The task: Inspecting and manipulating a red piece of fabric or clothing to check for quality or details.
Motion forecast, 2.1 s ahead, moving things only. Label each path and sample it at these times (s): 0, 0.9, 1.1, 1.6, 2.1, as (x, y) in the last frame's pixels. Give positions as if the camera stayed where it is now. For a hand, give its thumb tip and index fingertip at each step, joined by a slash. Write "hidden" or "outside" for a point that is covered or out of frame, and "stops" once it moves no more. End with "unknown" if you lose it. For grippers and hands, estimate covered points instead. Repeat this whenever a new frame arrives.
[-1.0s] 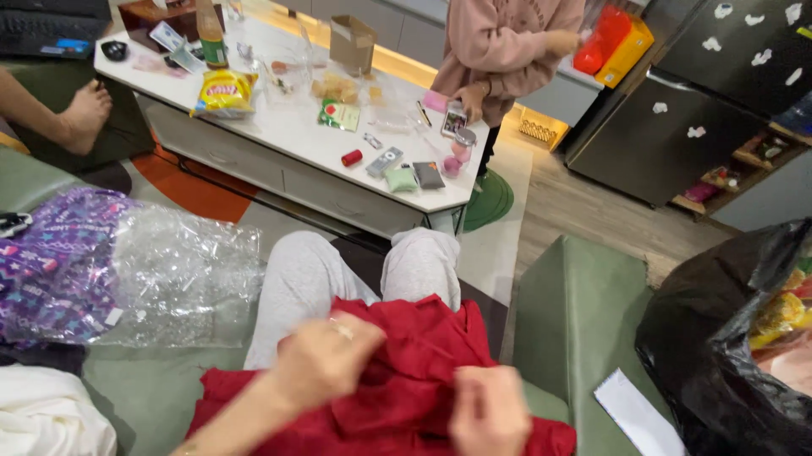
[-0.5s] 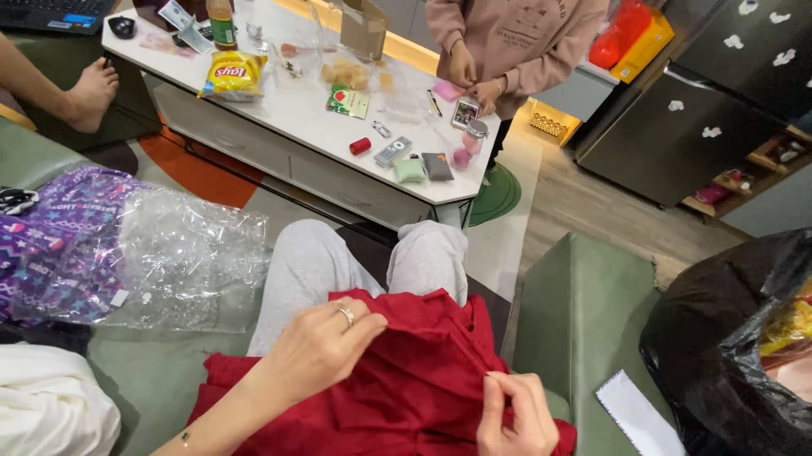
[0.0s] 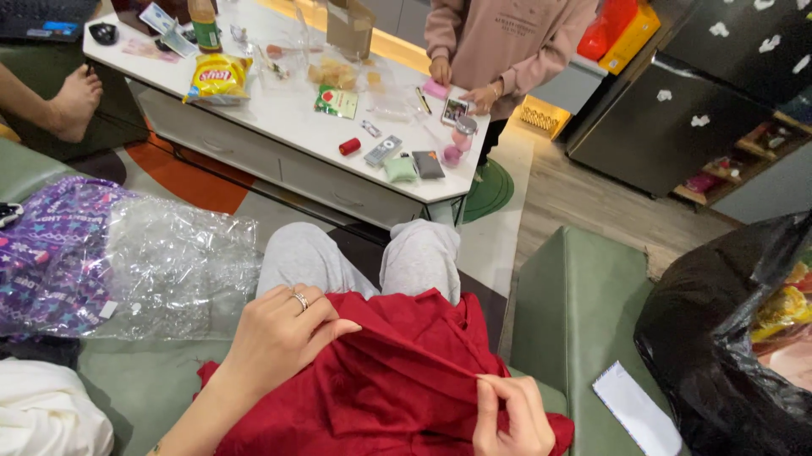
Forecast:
red fabric garment: (387, 377) (384, 375) (378, 366) (371, 368) (373, 361)
left hand: (359, 319)/(320, 323) (334, 321)/(358, 299) (407, 417)/(425, 361) (203, 265)/(196, 258) (430, 399)/(422, 394)
right hand: (483, 375)/(478, 381) (441, 375)/(440, 377) (414, 384)/(417, 383) (471, 404)/(470, 407) (462, 419)/(463, 416)

